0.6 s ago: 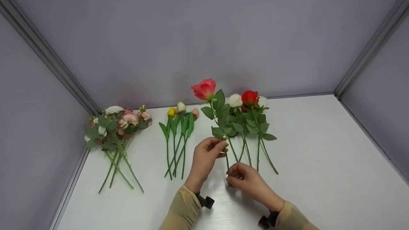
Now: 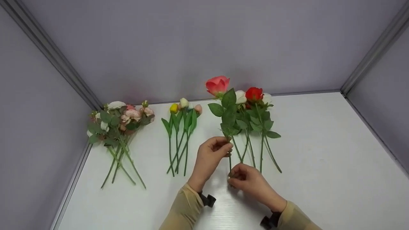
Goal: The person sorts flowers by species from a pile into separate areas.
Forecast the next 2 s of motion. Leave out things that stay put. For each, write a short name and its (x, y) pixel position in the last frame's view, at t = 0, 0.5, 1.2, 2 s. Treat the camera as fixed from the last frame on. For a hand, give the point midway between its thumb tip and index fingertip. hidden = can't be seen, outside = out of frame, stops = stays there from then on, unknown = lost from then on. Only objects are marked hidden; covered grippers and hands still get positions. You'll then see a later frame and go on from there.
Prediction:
coral pink rose with leafy stem: (228, 123) (227, 123) (229, 122) (254, 123)
left hand: (231, 141) (231, 140) (235, 140) (250, 172)
right hand: (229, 177) (229, 178) (240, 169) (263, 160)

